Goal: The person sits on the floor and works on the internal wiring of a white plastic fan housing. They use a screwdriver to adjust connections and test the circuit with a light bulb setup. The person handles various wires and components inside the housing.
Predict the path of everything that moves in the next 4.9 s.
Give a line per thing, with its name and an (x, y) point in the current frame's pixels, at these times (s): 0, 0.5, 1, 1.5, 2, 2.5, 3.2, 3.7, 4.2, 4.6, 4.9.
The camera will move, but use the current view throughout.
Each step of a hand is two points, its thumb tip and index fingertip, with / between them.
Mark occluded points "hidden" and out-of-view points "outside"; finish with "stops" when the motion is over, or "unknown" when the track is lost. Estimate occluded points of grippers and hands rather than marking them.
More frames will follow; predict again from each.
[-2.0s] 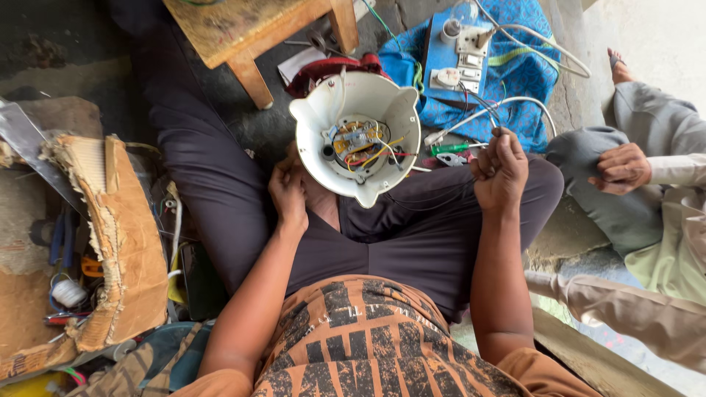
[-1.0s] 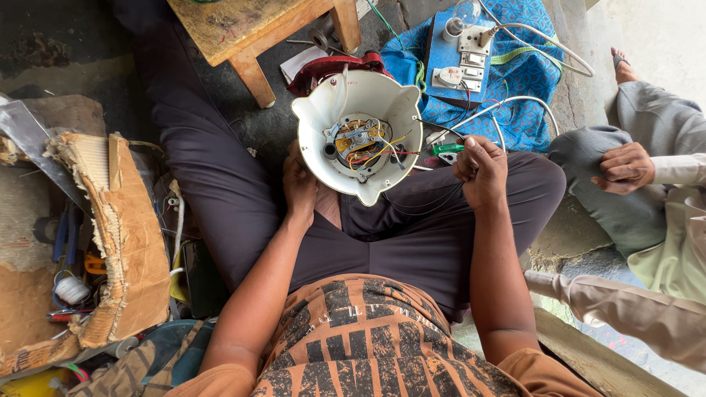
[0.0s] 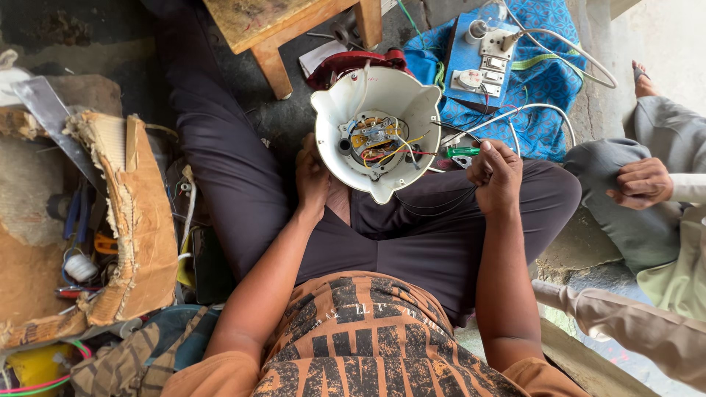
white plastic motor housing: (376, 131) (381, 130) (374, 130) (385, 118) stops
black test lead wire: (461, 135) (464, 134) (472, 131) (472, 130) (471, 129) (474, 128) (474, 131) (449, 156) (454, 148) stops
black test lead wire: (464, 131) (467, 131) (475, 127) (476, 127) (475, 126) (478, 125) (478, 127) (452, 153) (457, 144) stops
left hand: (331, 158)/(331, 150) (323, 171)/(301, 140) (372, 187)/(340, 175) (411, 185)/(414, 182) (406, 176)/(412, 176) (378, 200)/(375, 209) (389, 212)/(383, 209) (390, 209)/(384, 206) (390, 208)/(384, 206) (398, 206)/(393, 202) (405, 209)/(401, 177)
right hand: (488, 143)/(479, 146) (491, 143)/(481, 146) (497, 141)/(485, 143) (498, 141)/(487, 143) (498, 142)/(486, 144) (499, 141)/(486, 144) (497, 143)/(486, 145) (480, 161)/(474, 161) (484, 156)/(479, 161) stops

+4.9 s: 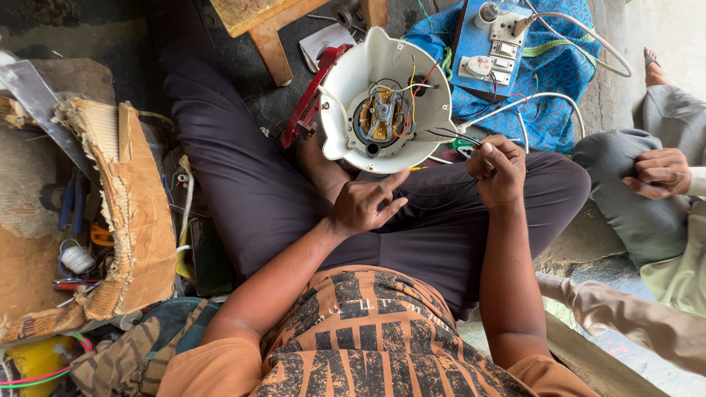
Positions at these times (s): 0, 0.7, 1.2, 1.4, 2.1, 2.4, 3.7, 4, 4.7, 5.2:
red vented base cover: (309, 97) (309, 97) (309, 97) (309, 97) (309, 97) (309, 97) (310, 98) (316, 89) (323, 107) (325, 114)
black test lead wire: (456, 138) (454, 137) (454, 138) (455, 137) (473, 122) stops
black test lead wire: (459, 133) (458, 134) (457, 135) (458, 134) (477, 119) stops
left hand: (404, 201)/(401, 168) (388, 182)/(354, 142) (407, 222)/(371, 219) (393, 219)/(372, 217) (382, 188)/(374, 172) (394, 220)/(369, 217) (276, 149)/(293, 149) (279, 125)/(287, 122) (270, 142)/(264, 132) (273, 150)/(262, 139)
right hand: (488, 146)/(481, 150) (487, 147)/(481, 150) (485, 147)/(479, 151) (486, 146)/(480, 150) (500, 137)/(494, 141) (501, 137)/(492, 139) stops

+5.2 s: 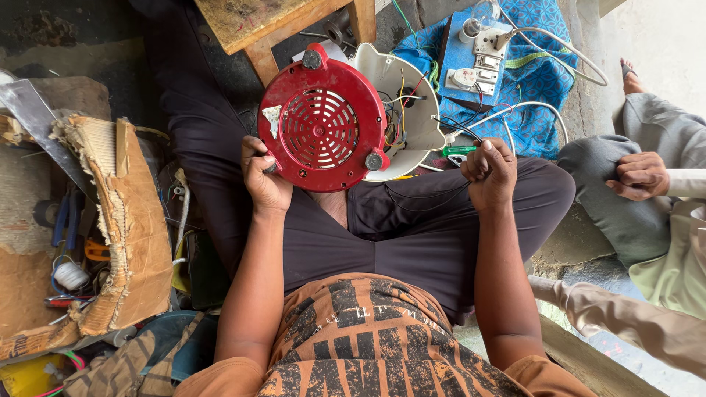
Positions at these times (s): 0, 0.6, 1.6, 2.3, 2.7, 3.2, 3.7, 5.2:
white plastic motor housing: (392, 114) (392, 114) (392, 114) (392, 114) (392, 114) (380, 147) (376, 143) (375, 153)
red vented base cover: (321, 125) (314, 125) (305, 119) (309, 116) (344, 114) stops
black test lead wire: (461, 129) (461, 128) (461, 128) (461, 128) (460, 126) (501, 122) (492, 120) (504, 123)
black test lead wire: (464, 126) (465, 125) (464, 124) (464, 125) (463, 123) (508, 118) (499, 117) (510, 121)
left hand: (268, 160)/(258, 149) (266, 168)/(237, 117) (258, 152)/(269, 140) (266, 151)/(294, 150) (310, 175)/(329, 165) (349, 202)/(358, 200) (342, 199)/(352, 193) (322, 196)/(334, 192)
right hand: (487, 143)/(479, 147) (488, 143)/(480, 146) (487, 144)/(479, 147) (489, 144)/(480, 146) (489, 141)/(480, 145) (526, 140)/(515, 136) (515, 138)/(503, 136) (520, 143)/(510, 141)

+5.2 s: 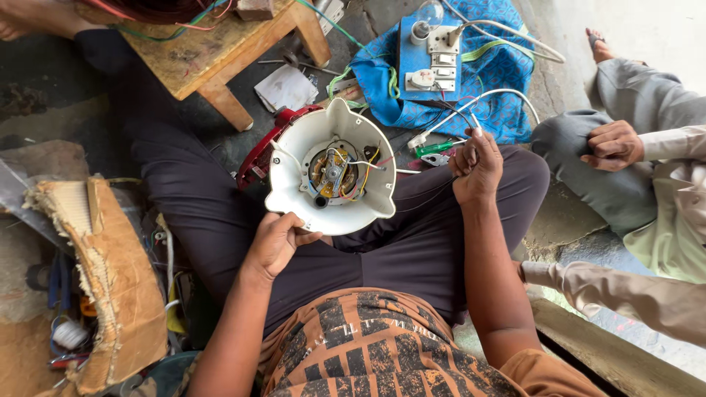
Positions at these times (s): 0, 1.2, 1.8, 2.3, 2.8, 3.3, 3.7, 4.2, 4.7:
white plastic motor housing: (332, 169) (324, 132) stops
black test lead wire: (459, 116) (457, 115) (456, 115) (355, 204) (343, 210) (325, 201) (334, 200) (317, 195) (306, 172)
black test lead wire: (464, 112) (462, 111) (462, 111) (361, 203) (348, 209) (362, 192) (357, 190) (366, 191) (399, 118)
left hand: (298, 217)/(309, 211) (305, 186)/(319, 183) (297, 190)/(277, 180) (372, 240)/(374, 213) (354, 228)/(364, 220) (335, 221)/(345, 224) (340, 224)/(350, 228) (317, 215)/(329, 222) (308, 188)/(324, 194)
right hand: (478, 132)/(469, 131) (474, 129)/(464, 129) (475, 132)/(468, 134) (375, 232)/(378, 224) (360, 233)/(361, 227) (377, 212)/(380, 209) (373, 209)/(377, 206) (376, 204)/(379, 202) (413, 138)/(414, 138)

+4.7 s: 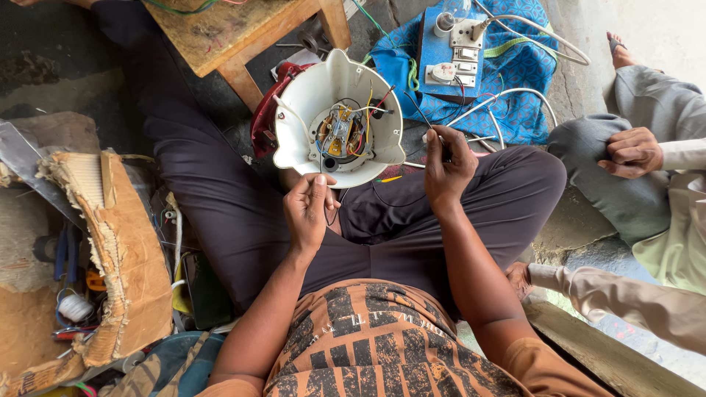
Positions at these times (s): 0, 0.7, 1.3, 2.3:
black test lead wire: (419, 111) (413, 106) (398, 96) (405, 107)
right hand: (432, 133)/(433, 133) (426, 128)/(427, 124) (409, 115)/(411, 113) (417, 129)/(421, 126)

